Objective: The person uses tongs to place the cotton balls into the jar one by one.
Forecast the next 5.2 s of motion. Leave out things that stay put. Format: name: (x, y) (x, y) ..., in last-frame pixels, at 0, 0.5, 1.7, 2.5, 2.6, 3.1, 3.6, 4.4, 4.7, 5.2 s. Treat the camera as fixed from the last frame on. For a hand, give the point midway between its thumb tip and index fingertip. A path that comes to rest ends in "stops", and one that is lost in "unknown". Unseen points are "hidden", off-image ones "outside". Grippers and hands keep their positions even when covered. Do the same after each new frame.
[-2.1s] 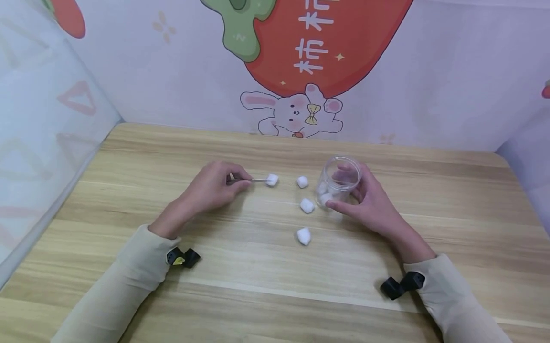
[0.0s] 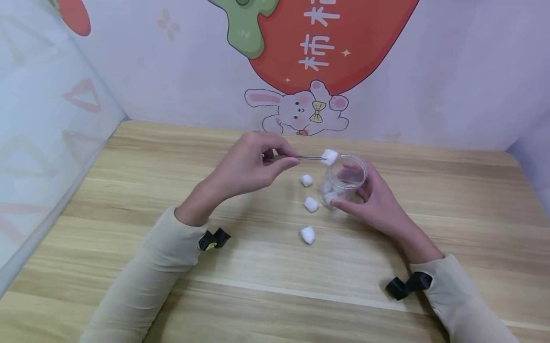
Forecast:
metal tweezers: (294, 157) (303, 163) (304, 166) (291, 192) (290, 194) (284, 209) (280, 225) (280, 231) (281, 231) (285, 230)
left hand: (298, 163) (307, 167) (307, 170) (296, 196) (294, 198) (290, 213) (283, 229) (284, 237) (284, 237) (292, 234)

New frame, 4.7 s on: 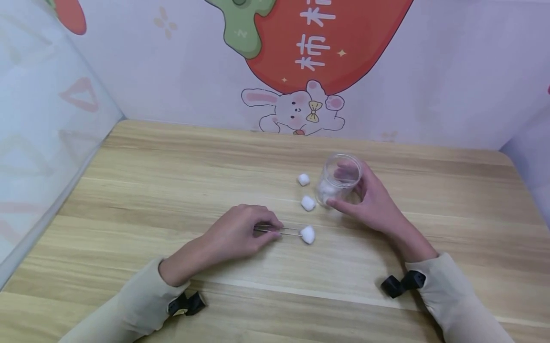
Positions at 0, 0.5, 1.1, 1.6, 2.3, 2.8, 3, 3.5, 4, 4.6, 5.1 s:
metal tweezers: (278, 230) (282, 229) (285, 231) (286, 233) (283, 221) (282, 205) (281, 199) (285, 177) (292, 164) (297, 162) (298, 164)
white cotton ball: (308, 234) (310, 235) (311, 237) (313, 241) (311, 226) (312, 209) (311, 199) (319, 176) (327, 162) (331, 160) (332, 162)
left hand: (281, 236) (288, 233) (288, 236) (289, 241) (285, 226) (283, 211) (282, 204) (289, 185) (295, 170) (300, 168) (303, 170)

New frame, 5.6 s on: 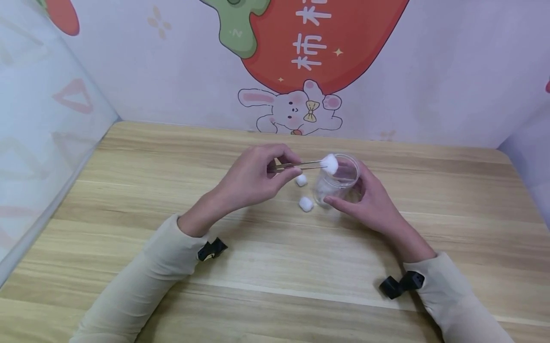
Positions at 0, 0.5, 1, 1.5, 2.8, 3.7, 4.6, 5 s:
metal tweezers: (296, 166) (297, 165) (292, 169) (279, 180) (284, 203) (285, 203) (281, 198) (281, 194)
left hand: (301, 170) (303, 170) (299, 174) (285, 185) (286, 209) (287, 207) (283, 202) (282, 199)

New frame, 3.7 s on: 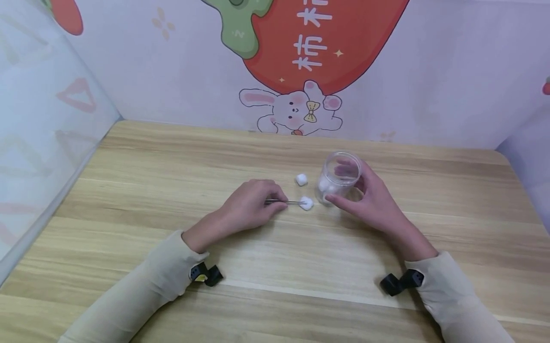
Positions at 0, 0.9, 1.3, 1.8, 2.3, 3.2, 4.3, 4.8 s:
metal tweezers: (285, 202) (282, 198) (281, 193) (274, 174) (284, 159) (298, 164) (300, 166) (288, 164)
white cotton ball: (306, 203) (304, 198) (305, 193) (302, 171) (315, 155) (329, 162) hidden hidden
left hand: (287, 206) (284, 201) (283, 198) (279, 179) (289, 164) (303, 170) (306, 172) (295, 171)

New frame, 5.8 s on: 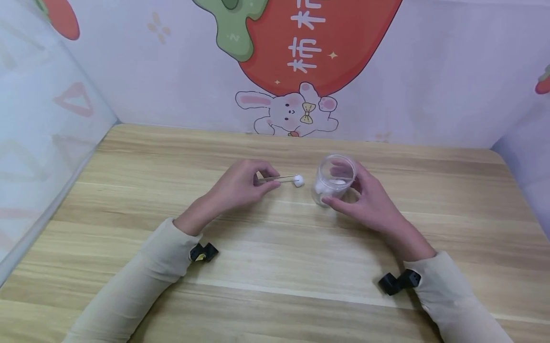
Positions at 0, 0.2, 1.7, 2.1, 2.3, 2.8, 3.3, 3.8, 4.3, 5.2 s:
metal tweezers: (275, 179) (275, 179) (278, 181) (278, 181) (276, 178) (272, 173) (275, 167) (285, 156) (292, 159) (298, 162)
white cotton ball: (298, 180) (298, 180) (298, 181) (298, 182) (297, 178) (297, 172) (304, 164) (316, 152) (323, 157) (327, 160)
left hand: (279, 184) (279, 184) (280, 186) (279, 185) (277, 183) (276, 178) (279, 172) (290, 163) (297, 165) (304, 168)

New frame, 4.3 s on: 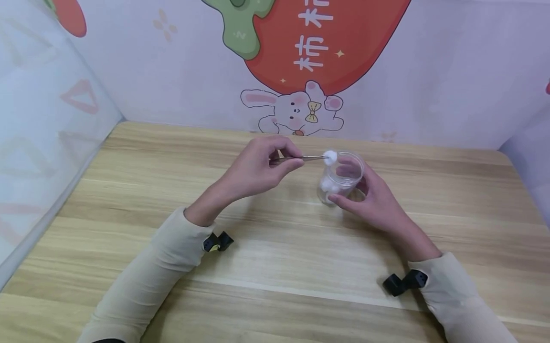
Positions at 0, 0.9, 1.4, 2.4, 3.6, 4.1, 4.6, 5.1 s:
metal tweezers: (298, 158) (303, 161) (305, 160) (276, 192) (268, 200) (272, 203) (275, 202) (267, 205)
left hand: (303, 165) (310, 167) (310, 168) (284, 182) (277, 187) (280, 188) (283, 187) (283, 181)

